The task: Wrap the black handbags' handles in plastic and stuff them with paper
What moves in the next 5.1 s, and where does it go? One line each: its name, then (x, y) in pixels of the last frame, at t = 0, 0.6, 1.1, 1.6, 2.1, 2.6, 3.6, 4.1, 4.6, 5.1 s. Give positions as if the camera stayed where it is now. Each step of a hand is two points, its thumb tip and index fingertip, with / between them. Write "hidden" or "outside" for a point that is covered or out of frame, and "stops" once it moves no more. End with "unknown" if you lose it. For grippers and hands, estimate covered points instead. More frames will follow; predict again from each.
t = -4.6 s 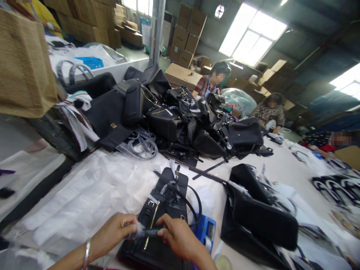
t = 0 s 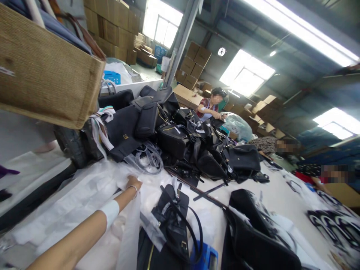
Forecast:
black leather backpack with gold zipper: (166, 232) (166, 232) (166, 232) (166, 232) (163, 235) (168, 229) (173, 249) (169, 243) stops
short clear plastic sleeve: hidden (140, 186) (142, 195) (144, 206) (146, 219) (155, 223) (185, 269) (165, 256) (175, 253) (161, 257)

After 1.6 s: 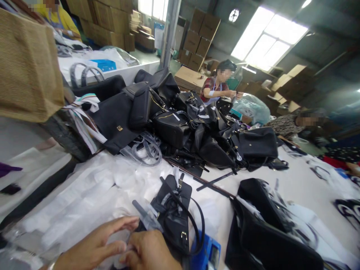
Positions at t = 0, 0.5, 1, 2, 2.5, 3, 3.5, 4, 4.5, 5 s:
black leather backpack with gold zipper: (166, 221) (162, 225) (163, 221) (169, 241) (167, 234) (167, 234) (167, 234) (161, 225) (161, 222) (162, 226)
short clear plastic sleeve: (133, 201) (136, 214) (143, 219) outside (154, 252) (162, 253) (145, 258) (133, 231) (136, 223) (139, 229)
left hand: (121, 243)/(131, 222) (135, 214)/(127, 222) (143, 215)/(136, 226) outside (164, 263)/(155, 262) (170, 266)/(162, 268) outside/(149, 260) (140, 230)/(135, 235) (141, 225)/(138, 228) (142, 236)/(140, 235)

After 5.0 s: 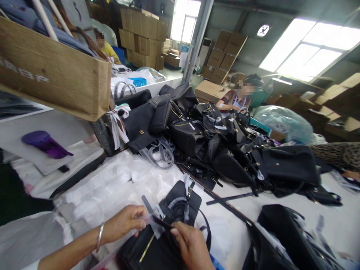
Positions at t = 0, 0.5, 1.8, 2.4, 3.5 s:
short clear plastic sleeve: (145, 220) (146, 219) (146, 225) (146, 237) (160, 232)
left hand: (146, 227)/(145, 226) (146, 226)/(144, 227) (144, 233)/(146, 231) (145, 246)/(147, 245) (159, 235)/(159, 235)
right hand: (176, 230)/(172, 236) (177, 230)/(173, 235) (176, 234)/(178, 244) (154, 246)/(152, 234) (166, 241)/(166, 230)

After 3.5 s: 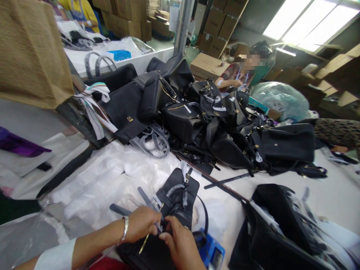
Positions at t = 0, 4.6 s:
black leather backpack with gold zipper: (169, 218) outside
left hand: (156, 229)/(156, 229) outside

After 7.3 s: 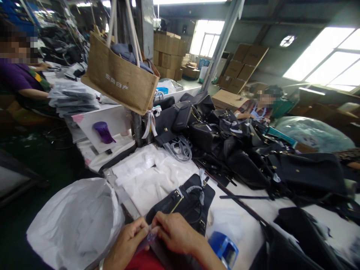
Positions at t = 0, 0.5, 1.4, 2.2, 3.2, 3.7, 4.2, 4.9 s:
black leather backpack with gold zipper: (183, 214) (189, 213) (195, 203) (195, 200) (198, 196) (196, 196) (196, 197) (196, 199)
long clear plastic sleeve: (150, 238) (161, 228) (176, 201) (180, 196) (184, 193) (181, 190) stops
left hand: (151, 226)/(149, 238) (163, 218)/(159, 229) (175, 195)/(172, 204) (182, 189)/(180, 194) (188, 187)/(186, 191) (187, 188)/(185, 193) (187, 186)/(184, 192) (182, 194)/(181, 193)
right hand: (161, 232)/(157, 226) (174, 233)/(172, 220) (183, 199)/(181, 198) (199, 200)/(199, 198) (195, 193)/(195, 192) (195, 195)/(193, 184) (188, 190)/(187, 187) (189, 190)/(186, 189)

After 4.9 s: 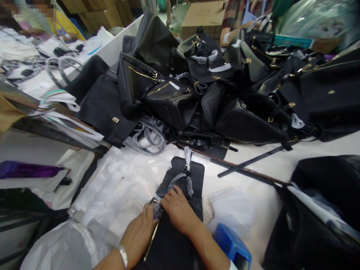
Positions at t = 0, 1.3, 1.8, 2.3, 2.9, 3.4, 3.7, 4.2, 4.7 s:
black leather backpack with gold zipper: (174, 221) (162, 238) (166, 235) (164, 236) (171, 219) (172, 218) stops
long clear plastic sleeve: (156, 210) (113, 258) outside outside (137, 251) (136, 249) (142, 247) (142, 247) (137, 248)
left hand: (155, 218)/(156, 212) (105, 261)/outside unknown
right hand: (165, 206)/(161, 205) (153, 231)/(158, 229) (151, 244)/(157, 237) (150, 241)/(154, 237) (157, 228)/(160, 231) unknown

